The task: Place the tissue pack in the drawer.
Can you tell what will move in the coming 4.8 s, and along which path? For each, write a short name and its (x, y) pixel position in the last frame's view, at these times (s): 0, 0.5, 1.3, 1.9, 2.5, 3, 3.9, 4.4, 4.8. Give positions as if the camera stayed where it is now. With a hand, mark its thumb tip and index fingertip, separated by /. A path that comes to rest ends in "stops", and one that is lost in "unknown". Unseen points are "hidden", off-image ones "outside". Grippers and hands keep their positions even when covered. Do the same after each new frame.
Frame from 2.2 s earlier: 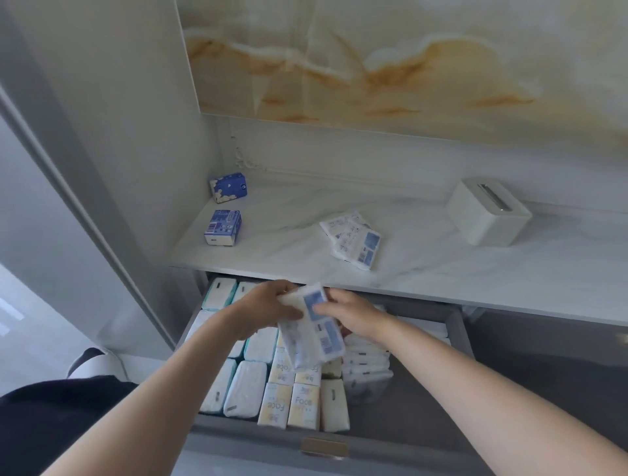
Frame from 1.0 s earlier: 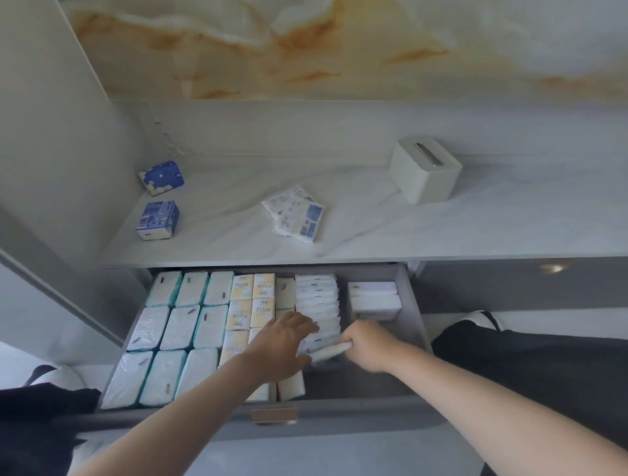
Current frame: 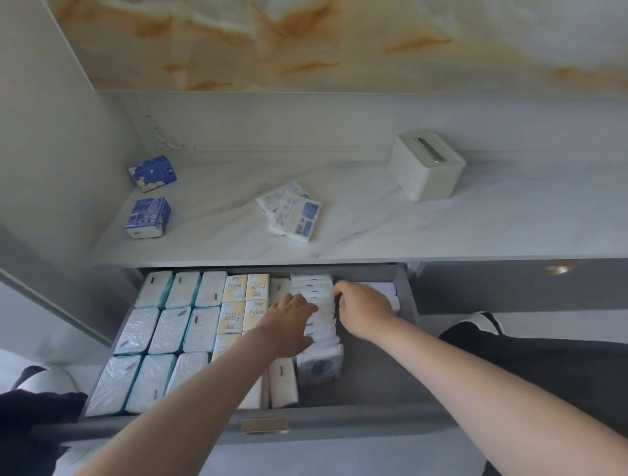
white flat tissue packs: (290, 212) (300, 213) (292, 207) (315, 226) (310, 332) (335, 372) (321, 370) (324, 375) (324, 375)
left hand: (313, 335)/(317, 303) (281, 217)/(288, 199) (282, 205)/(287, 207) (298, 230)/(287, 190) (310, 328)/(294, 306) (325, 388)/(325, 342) (302, 373)/(315, 335) (271, 303)/(273, 274) (160, 244)/(161, 216)
right hand: (347, 301)/(333, 288) (322, 217)/(320, 205) (306, 199)/(306, 207) (321, 236)/(322, 225) (307, 324)/(302, 295) (363, 373)/(356, 370) (331, 379)/(334, 333) (290, 309)/(285, 286) (196, 240)/(190, 223)

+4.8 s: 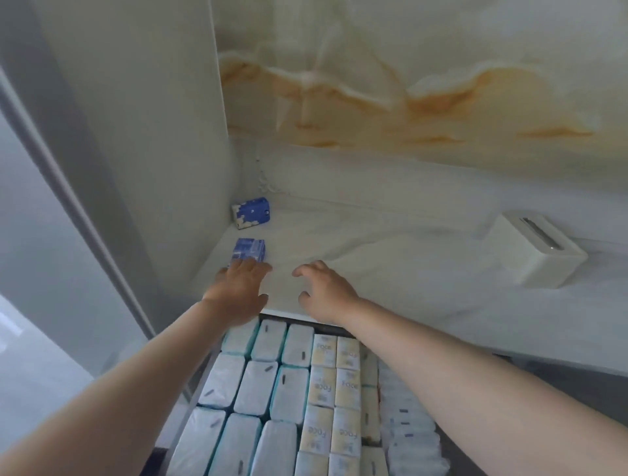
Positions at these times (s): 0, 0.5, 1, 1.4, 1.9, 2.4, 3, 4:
blue tissue pack: (248, 251) (255, 252) (254, 251) (282, 277) (349, 339) (421, 420) (382, 399) (414, 426)
blue tissue pack: (251, 212) (245, 213) (262, 231) (309, 268) (409, 362) (457, 425) outside outside
left hand: (267, 291)/(270, 261) (255, 261)/(250, 236) (256, 266)/(245, 247) (281, 292)/(274, 258) (356, 346)/(362, 303) (422, 439)/(423, 402) outside/(443, 424) (406, 450)/(422, 386)
right hand: (302, 292)/(295, 273) (259, 238)/(249, 200) (264, 239)/(260, 217) (311, 284)/(307, 257) (432, 378)/(411, 341) (474, 431)/(459, 401) outside/(476, 475) outside

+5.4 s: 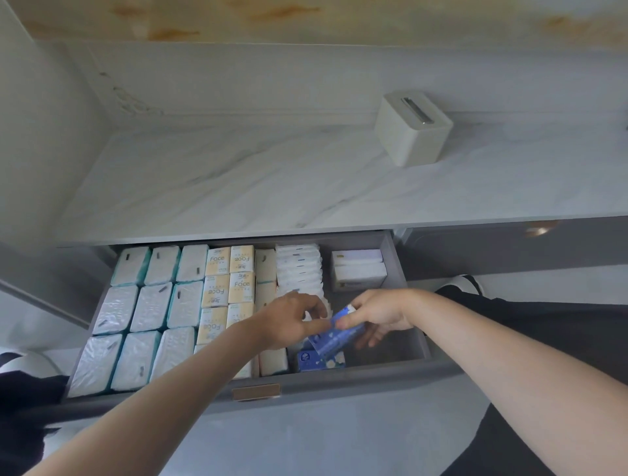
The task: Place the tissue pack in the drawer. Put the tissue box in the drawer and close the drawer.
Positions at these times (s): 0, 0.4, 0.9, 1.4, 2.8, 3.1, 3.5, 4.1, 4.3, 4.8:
blue tissue pack: (336, 333) (322, 354) (309, 355) (319, 354) stops
cream plastic tissue box: (413, 128) (413, 128) (413, 128) (413, 128) (413, 128) (392, 143) (361, 175) (356, 230) (371, 265) (386, 315)
left hand: (330, 324)/(328, 318) (299, 331)/(294, 320) (311, 330)/(300, 314) (318, 335)/(310, 291) (393, 137)/(396, 115) (387, 147)/(387, 132) (359, 163)/(337, 144) (353, 220)/(324, 189) (363, 252)/(332, 224) (366, 312)/(352, 287)
right hand: (336, 327)/(341, 328) (322, 350)/(337, 345) (312, 353)/(324, 340) (329, 343)/(317, 299) (410, 148)/(392, 131) (405, 146)/(404, 130) (373, 166)/(386, 150) (367, 231)/(380, 198) (382, 266)/(394, 230) (398, 314)/(402, 272)

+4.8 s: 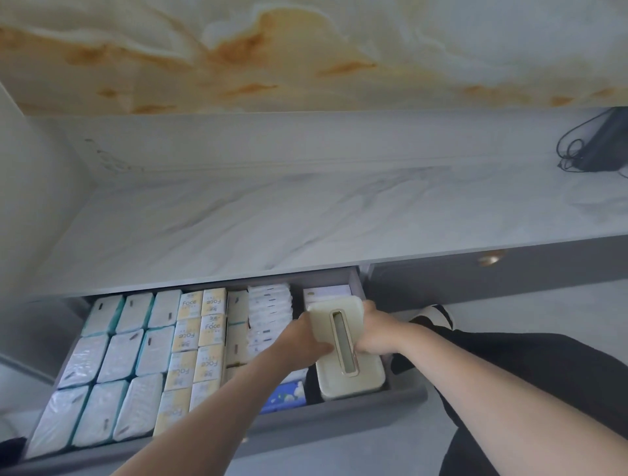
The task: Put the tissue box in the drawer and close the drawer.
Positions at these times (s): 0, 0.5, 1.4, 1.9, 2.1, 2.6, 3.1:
cream plastic tissue box: (345, 347) (340, 351) (342, 349) (317, 341) stops
gray drawer with copper handle: (216, 370) (216, 370) (216, 370) (216, 370) (216, 370) (234, 324) (236, 299)
left hand: (330, 346)/(318, 322) (324, 357)/(313, 344) (328, 366)/(328, 318) (284, 374)/(282, 345) (259, 439)/(269, 365) (251, 396)/(251, 353) (203, 325)/(195, 343)
right hand: (360, 346)/(364, 306) (355, 349)/(352, 338) (352, 380)/(332, 320) (301, 369)/(299, 344) (302, 440)/(284, 383) (307, 388)/(294, 353) (300, 319)/(310, 321)

